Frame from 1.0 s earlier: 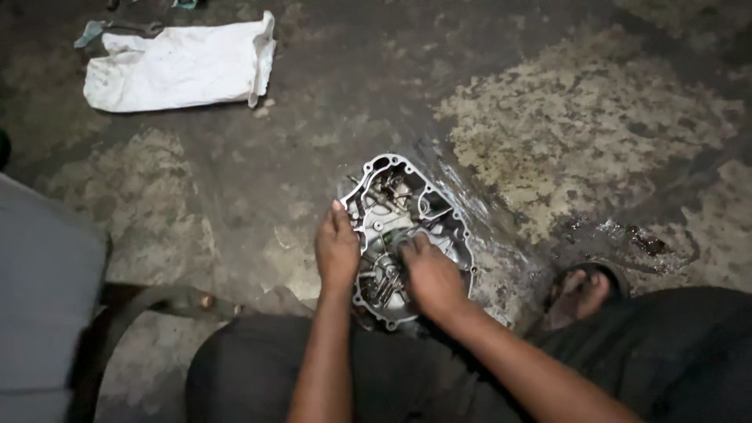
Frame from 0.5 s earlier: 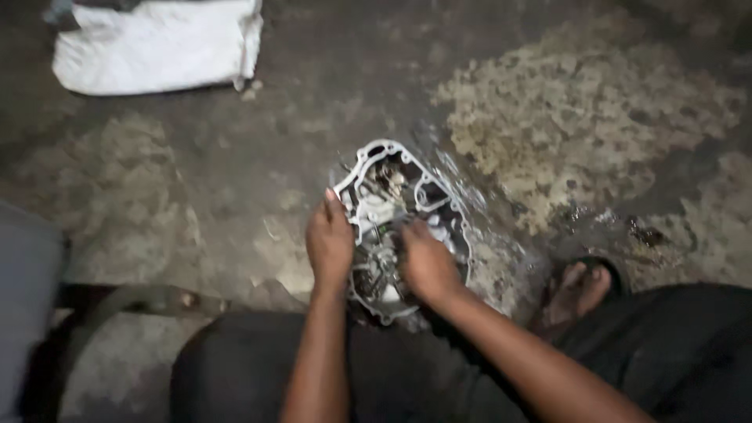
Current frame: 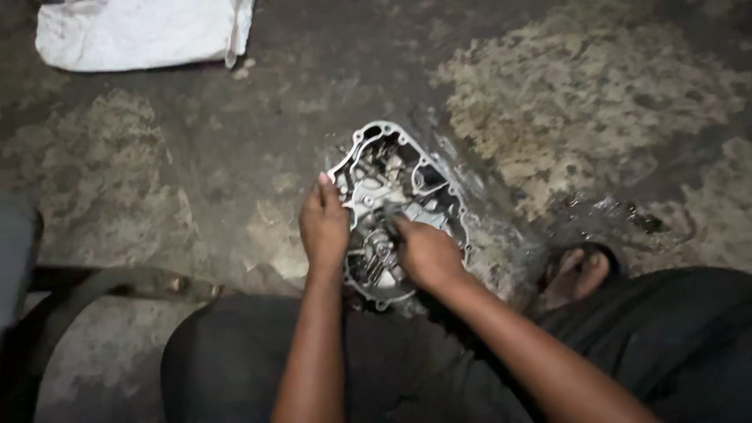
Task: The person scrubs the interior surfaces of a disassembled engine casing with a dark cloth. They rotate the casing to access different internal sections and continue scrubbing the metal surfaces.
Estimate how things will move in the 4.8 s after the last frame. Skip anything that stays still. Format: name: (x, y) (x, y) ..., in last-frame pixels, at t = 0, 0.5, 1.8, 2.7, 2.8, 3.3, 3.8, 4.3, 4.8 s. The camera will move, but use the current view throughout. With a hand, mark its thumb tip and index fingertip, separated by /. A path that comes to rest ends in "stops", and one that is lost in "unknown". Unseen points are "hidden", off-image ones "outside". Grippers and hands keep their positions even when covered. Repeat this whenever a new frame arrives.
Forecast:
dark gray cloth: (390, 220) (375, 227) (383, 203) (380, 201) (381, 202) (373, 186) (369, 199) (341, 232) (355, 228)
left hand: (323, 176)/(340, 191) (322, 176)/(337, 185) (327, 178)/(333, 184) (316, 178)/(333, 190) (314, 179)/(338, 203) (289, 182)/(336, 183) (284, 185)/(332, 182) (293, 188)/(335, 185) (304, 179)/(338, 186)
right hand: (402, 247)/(398, 219) (394, 256)/(382, 228) (388, 230)/(389, 196) (384, 211)/(378, 190) (383, 208)/(372, 187) (383, 203)/(380, 178) (384, 221)/(371, 200) (342, 255)/(350, 242) (370, 243)/(364, 225)

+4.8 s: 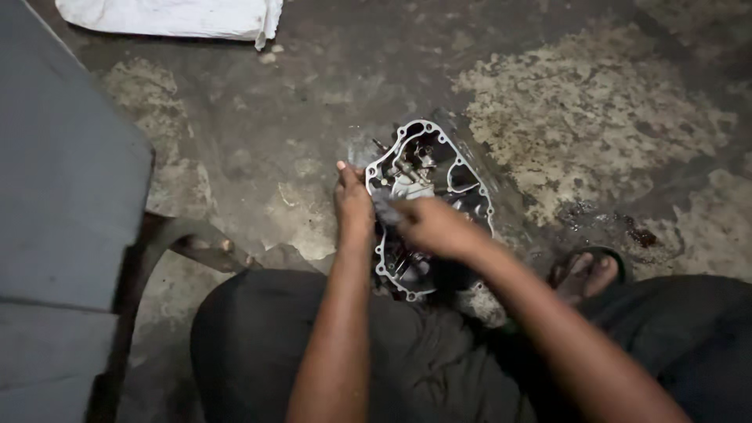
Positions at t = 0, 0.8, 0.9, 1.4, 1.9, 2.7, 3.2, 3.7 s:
dark gray cloth: (389, 213) (478, 217) (459, 235) (440, 262) (476, 281) (489, 274) (473, 269) (468, 271)
left hand: (340, 164)/(368, 174) (375, 157)/(368, 171) (388, 160)/(372, 172) stops
right hand: (403, 227)/(396, 212) (469, 226)/(467, 215) (451, 244)/(448, 226) (435, 261)/(430, 244) (396, 272)/(396, 266) (428, 269)/(405, 249) (406, 272)/(389, 242) (393, 265)/(389, 239)

